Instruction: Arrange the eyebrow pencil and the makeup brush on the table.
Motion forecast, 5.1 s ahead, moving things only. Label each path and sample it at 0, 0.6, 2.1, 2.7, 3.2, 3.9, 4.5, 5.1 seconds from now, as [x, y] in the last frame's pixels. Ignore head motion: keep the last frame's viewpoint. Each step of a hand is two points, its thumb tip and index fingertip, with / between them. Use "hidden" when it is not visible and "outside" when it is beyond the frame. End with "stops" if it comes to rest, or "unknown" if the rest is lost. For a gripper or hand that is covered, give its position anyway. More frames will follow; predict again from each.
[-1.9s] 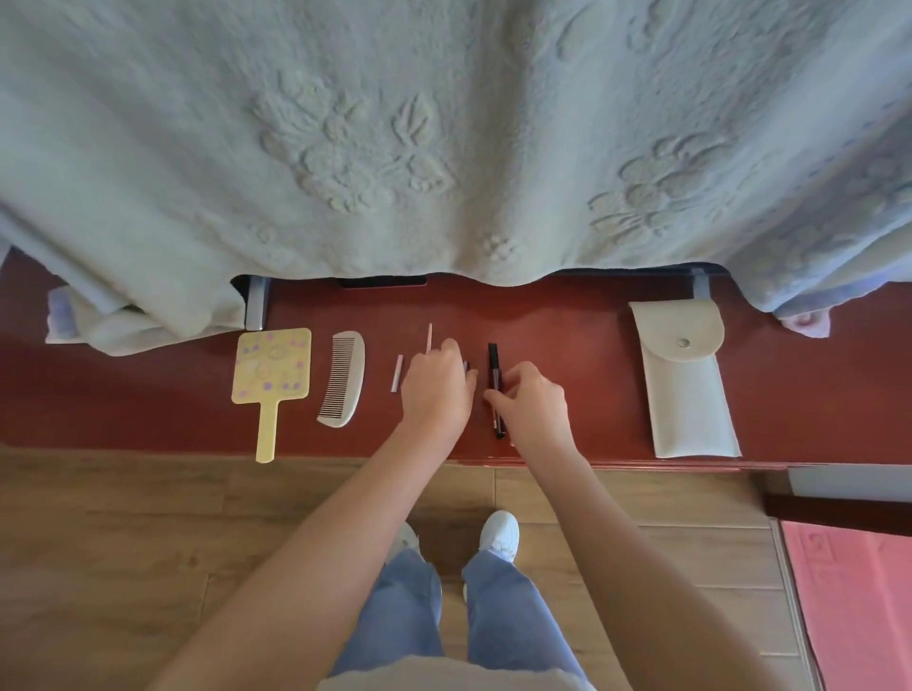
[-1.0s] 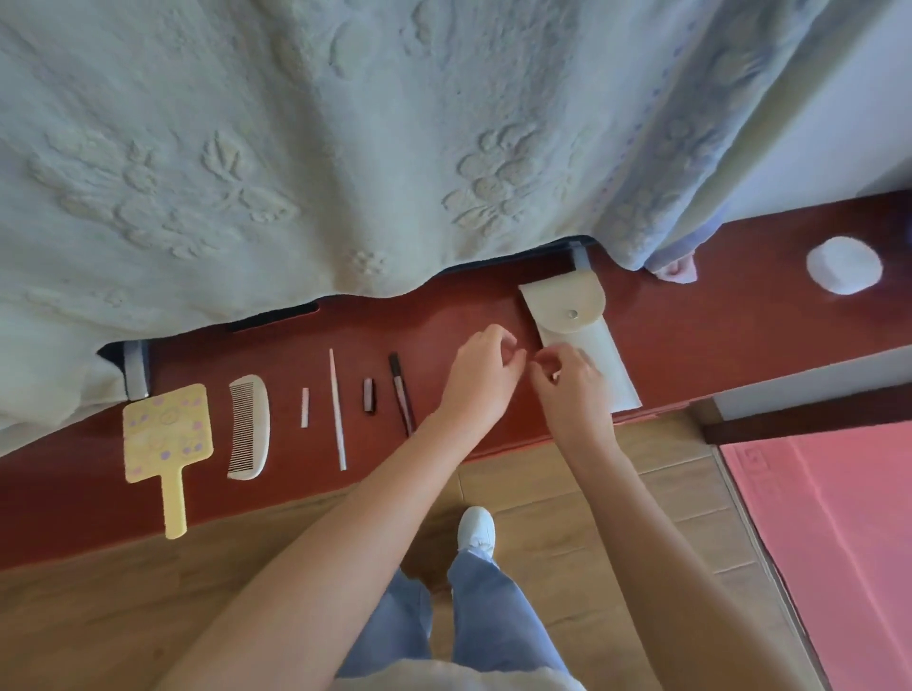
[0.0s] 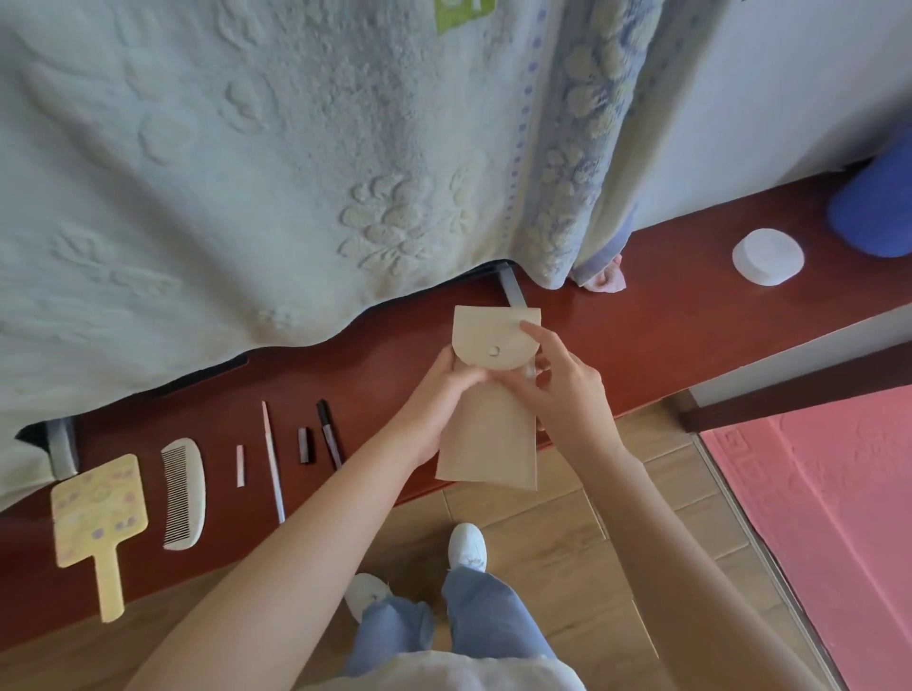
cream snap-button brush pouch: [492, 399] [446, 426] [446, 452] [457, 442] [447, 448] [437, 457] [419, 463] [342, 471]
single makeup brush in clear sleeve: hidden hidden hidden hidden [477, 378] [457, 362] [476, 270] [389, 407]
bunch of makeup brushes in clear sleeves: hidden hidden hidden hidden [491, 375] [475, 362] [494, 270] [400, 412]
left hand: [500, 366]/[493, 340] [448, 394]/[434, 357] [452, 431]/[429, 350] [459, 427]/[450, 352] [436, 427]/[446, 349] [438, 426]/[433, 363] [421, 433]/[412, 371] [327, 443]/[294, 388]
right hand: [495, 366]/[524, 315] [460, 382]/[458, 373] [460, 405]/[466, 374] [467, 381]/[477, 373] [478, 334]/[485, 321] [456, 319]/[469, 319] [486, 237]/[486, 235] [379, 392]/[387, 387]

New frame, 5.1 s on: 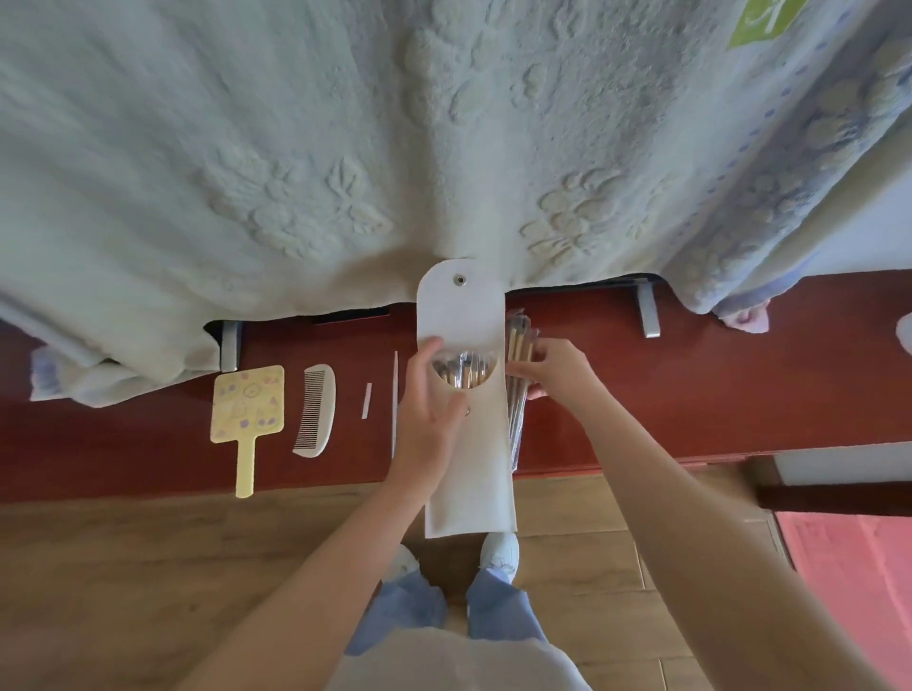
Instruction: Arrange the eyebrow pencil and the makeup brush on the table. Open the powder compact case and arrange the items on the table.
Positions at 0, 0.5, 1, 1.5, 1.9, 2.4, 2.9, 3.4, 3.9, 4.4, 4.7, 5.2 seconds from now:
cream snap-button brush pouch: [470, 427] [476, 426] [540, 428] [553, 424] [558, 415] [570, 402] [560, 400] stops
single makeup brush in clear sleeve: [514, 385] [491, 380] [469, 375] stops
bunch of makeup brushes in clear sleeves: [522, 392] [507, 382] [492, 373] stops
left hand: [464, 399]/[450, 342] [474, 400]/[433, 329] [536, 358]/[542, 332] [553, 346]/[570, 336] [545, 341]/[564, 320] [552, 348]/[548, 312] [550, 388]/[530, 335] [747, 424]/[716, 343] outside outside outside outside
right hand: [506, 369]/[513, 367] [532, 320]/[518, 317] [551, 389]/[548, 365] [578, 367]/[574, 372] [574, 381]/[565, 371] [575, 368]/[598, 339] [567, 377]/[594, 352] [765, 438]/[844, 411] outside outside outside outside

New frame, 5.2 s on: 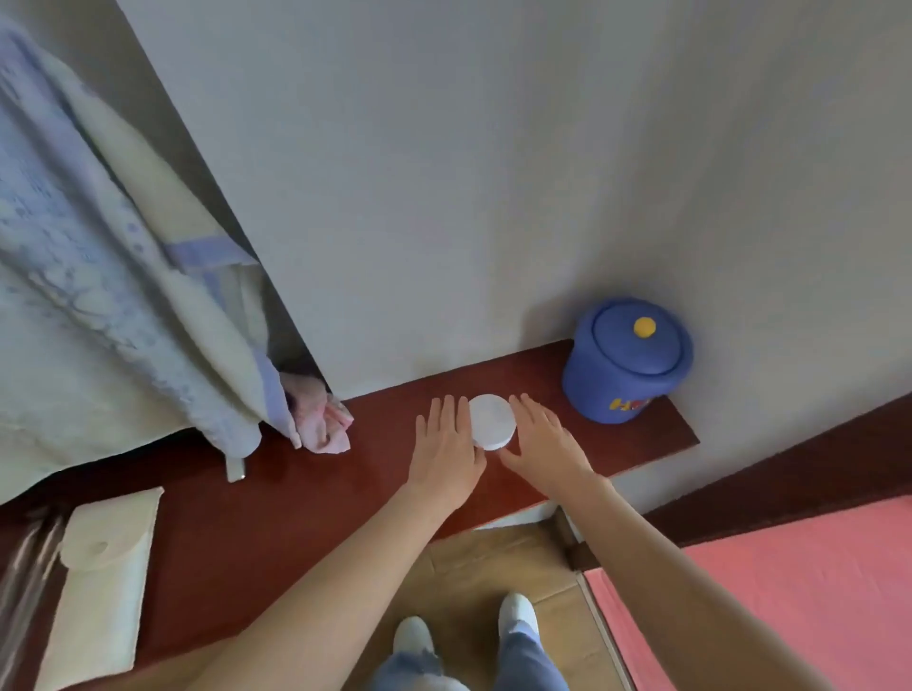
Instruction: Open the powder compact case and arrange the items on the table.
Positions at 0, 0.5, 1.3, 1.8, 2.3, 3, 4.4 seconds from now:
white round powder compact: [490, 422] [480, 421] [480, 377] [492, 366] [499, 367] [498, 373] [484, 379]
left hand: [477, 438]/[461, 390] [471, 432]/[461, 412] [453, 344]/[488, 356] [501, 359]/[492, 331] [505, 348]/[506, 336] [502, 355]/[506, 350] [471, 352]/[496, 363]
right hand: [497, 444]/[515, 388] [480, 440]/[479, 381] [499, 393]/[471, 353] [483, 399]/[484, 319] [503, 377]/[486, 325] [486, 404]/[467, 333] [497, 389]/[471, 341]

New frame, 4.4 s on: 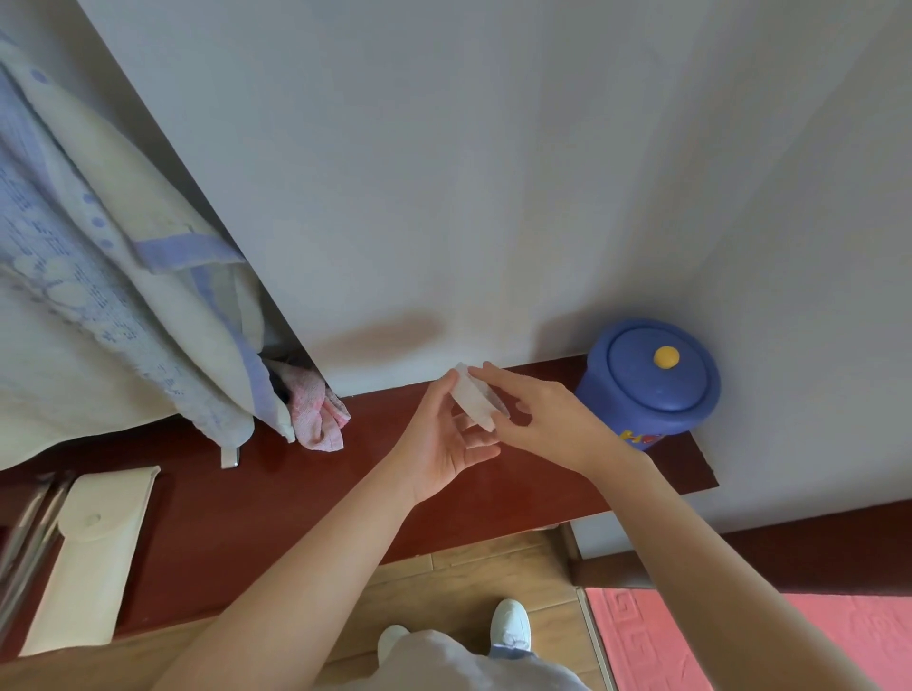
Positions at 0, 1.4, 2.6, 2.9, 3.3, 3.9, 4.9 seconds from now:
white round powder compact: [479, 399] [473, 404] [477, 427] [494, 435] [471, 455] [300, 506] [198, 532]
left hand: [466, 371]/[496, 381] [458, 431]/[483, 378] [496, 445]/[461, 402] [455, 419]/[483, 398] [391, 432]/[419, 422] [231, 507]/[227, 478] [149, 573]/[137, 508]
right hand: [489, 413]/[468, 357] [514, 381]/[490, 313] [503, 381]/[500, 386] [528, 381]/[521, 386] [501, 398]/[493, 406] [322, 441]/[325, 443] [211, 510]/[234, 476]

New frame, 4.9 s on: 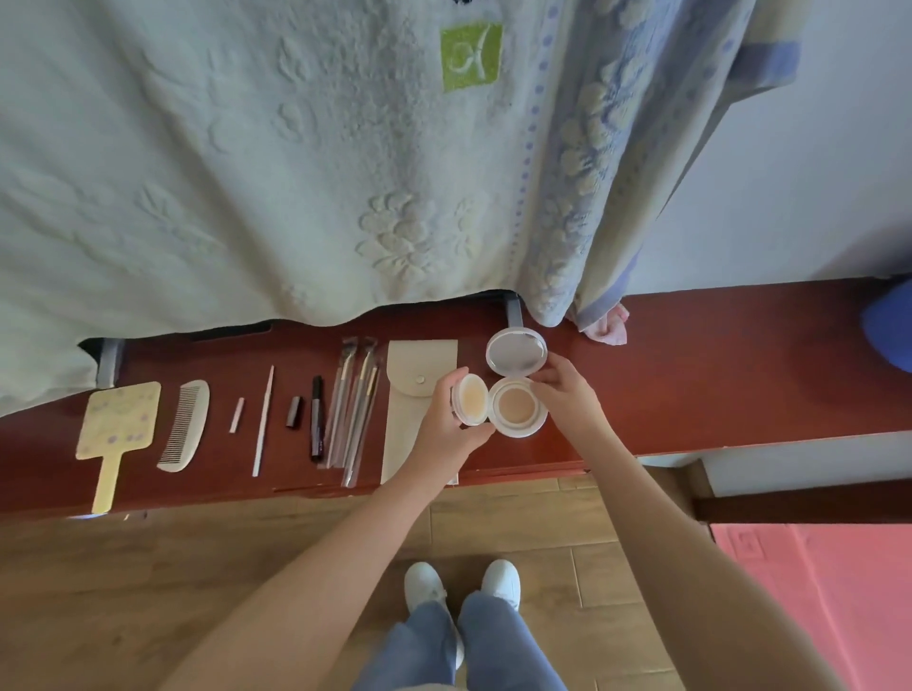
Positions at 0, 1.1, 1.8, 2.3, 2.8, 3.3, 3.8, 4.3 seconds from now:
single makeup brush in clear sleeve: [339, 400] [339, 400] [339, 400] [339, 400] [322, 397] [311, 400] [291, 396] [294, 401]
bunch of makeup brushes in clear sleeves: [361, 410] [361, 410] [361, 410] [361, 410] [361, 410] [361, 410] [358, 387] [313, 399]
black eyebrow pencil: [316, 417] [316, 417] [308, 415] [273, 418] [282, 417] [282, 417] [245, 412] [233, 417]
short dark pencil cap: [294, 412] [294, 412] [294, 412] [260, 416] [222, 417] stops
thin pale pink pencil: [264, 420] [264, 420] [260, 403] [251, 415] [239, 423] [233, 417] [209, 428] [209, 428]
small pale pink cap: [237, 415] [237, 415] [237, 407] [241, 408] [228, 407] [216, 413] [203, 420] [203, 420]
left hand: [500, 428]/[472, 371] [320, 441]/[329, 409] [273, 436]/[266, 405] [261, 458]/[251, 424] [236, 433]/[235, 403] [233, 428]/[231, 391] [291, 453]/[297, 417] [289, 473]/[298, 437]
right hand: [531, 382]/[535, 356] [362, 429]/[352, 411] [301, 403]/[317, 381] [273, 407]/[285, 386] [288, 399]/[299, 382] [300, 412]/[306, 388] [328, 406]/[332, 384] [313, 422]/[315, 393]

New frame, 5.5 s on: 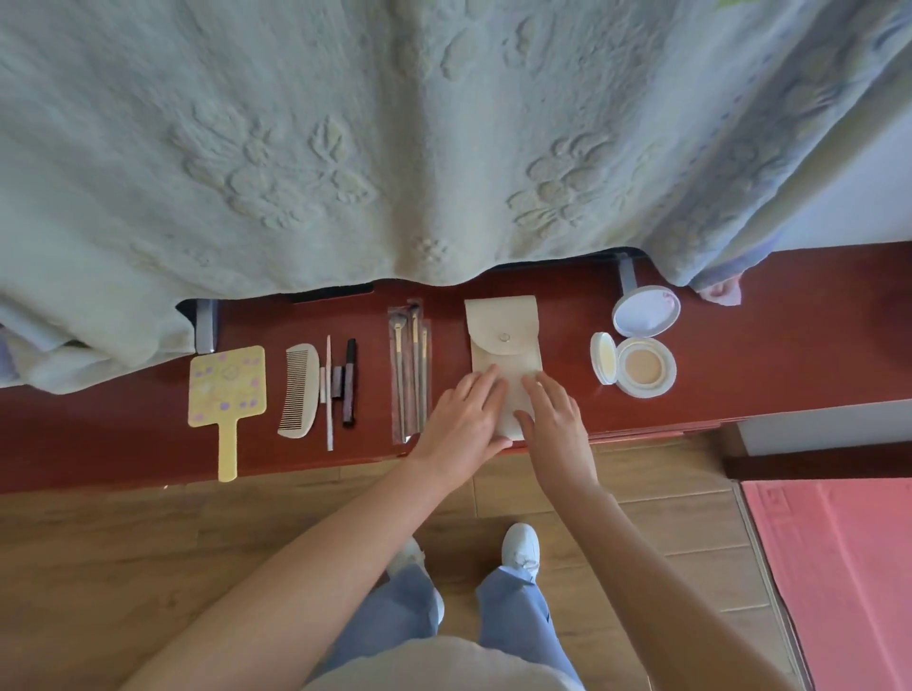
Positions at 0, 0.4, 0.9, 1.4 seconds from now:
cream snap-button brush pouch: [507, 363] [480, 364] stops
white round powder compact: [644, 362] [644, 362] [642, 361] [568, 357]
left hand: [505, 441]/[499, 382] [520, 428]/[509, 374] [596, 410]/[591, 339] [532, 407]/[521, 340]
right hand: [521, 420]/[527, 384] [553, 398]/[549, 378] [659, 369]/[667, 343] [584, 366]/[583, 339]

